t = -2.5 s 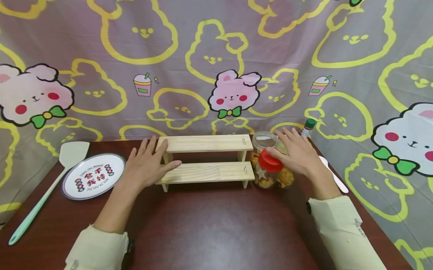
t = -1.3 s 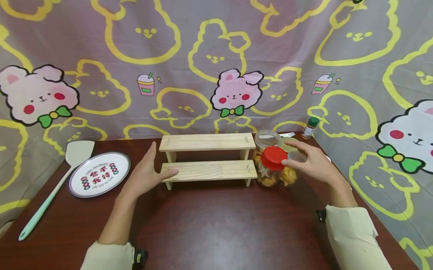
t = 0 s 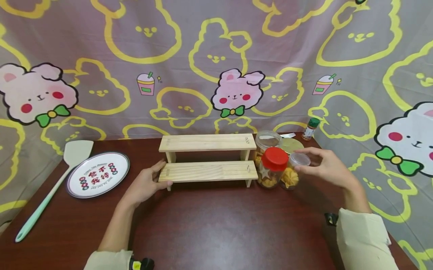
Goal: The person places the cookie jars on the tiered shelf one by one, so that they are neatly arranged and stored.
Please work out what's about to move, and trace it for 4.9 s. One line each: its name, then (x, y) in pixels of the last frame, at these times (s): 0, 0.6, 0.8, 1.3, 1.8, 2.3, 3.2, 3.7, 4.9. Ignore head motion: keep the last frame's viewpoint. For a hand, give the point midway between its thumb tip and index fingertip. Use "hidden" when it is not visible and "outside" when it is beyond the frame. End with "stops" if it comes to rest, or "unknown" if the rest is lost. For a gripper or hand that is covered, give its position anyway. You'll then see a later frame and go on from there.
tall narrow clear cookie jar: (294, 170) (303, 155) (307, 145) (299, 133) (282, 131) (265, 128) (239, 128) (222, 126) (187, 126)
right hand: (295, 161) (309, 143) (315, 135) (311, 122) (295, 121) (278, 118) (249, 116) (229, 114) (188, 114)

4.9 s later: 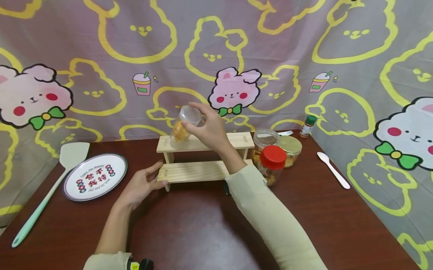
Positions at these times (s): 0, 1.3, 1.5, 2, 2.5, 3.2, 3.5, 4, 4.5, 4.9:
tall narrow clear cookie jar: (184, 126) (173, 124) stops
right hand: (184, 114) (168, 108) (165, 109) (167, 107) (171, 107) (193, 112) (205, 115) (221, 115) (238, 120) (251, 122)

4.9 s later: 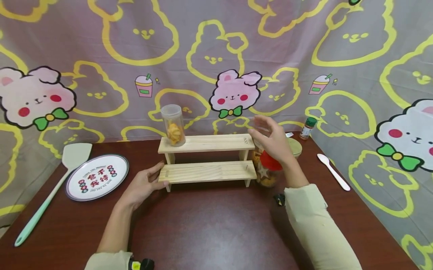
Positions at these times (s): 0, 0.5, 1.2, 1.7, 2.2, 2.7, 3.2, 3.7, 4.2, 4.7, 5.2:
cookie jar with red lid: (269, 169) (269, 169) (269, 169) (267, 167) (266, 167) (268, 165) (271, 156) (269, 143) (259, 135) (248, 131) (243, 128)
right hand: (252, 124) (268, 137) (273, 153) (272, 156) (272, 158) (273, 153) (276, 142) (277, 127) (267, 119) (255, 116) (249, 114)

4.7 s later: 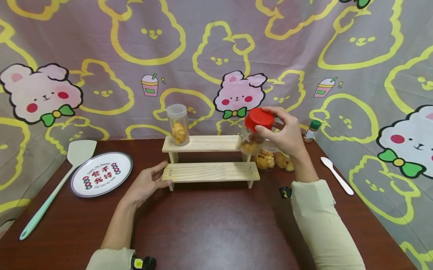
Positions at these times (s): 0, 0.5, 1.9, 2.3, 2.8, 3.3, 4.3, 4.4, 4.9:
cookie jar with red lid: (254, 132) (249, 129) (237, 125) stops
right hand: (260, 117) (254, 115) (238, 109) (237, 107) (243, 109) (251, 114) (266, 132) (266, 133) (268, 137)

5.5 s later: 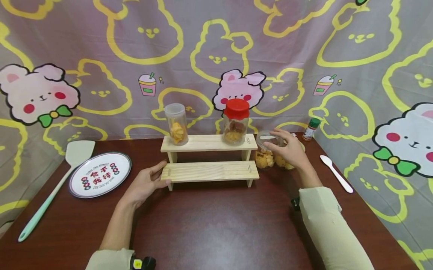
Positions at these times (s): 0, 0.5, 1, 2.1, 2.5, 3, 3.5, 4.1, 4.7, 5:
wide cookie jar with clear lid: (267, 150) (267, 150) (267, 149) (272, 146) (275, 142) (271, 137) (254, 140) (234, 144) (209, 152) (198, 152)
right hand: (268, 139) (267, 141) (267, 142) (277, 133) (280, 129) (276, 124) (258, 128) (235, 133) (208, 142) (196, 145)

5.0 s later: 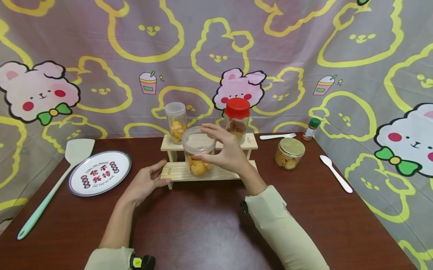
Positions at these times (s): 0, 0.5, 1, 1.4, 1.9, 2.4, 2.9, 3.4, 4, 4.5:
wide cookie jar with clear lid: (199, 151) (190, 156) (184, 158) stops
right hand: (197, 144) (187, 148) (180, 150) (177, 151) (177, 150) (183, 150) (201, 146) (222, 142) (250, 135) (276, 130)

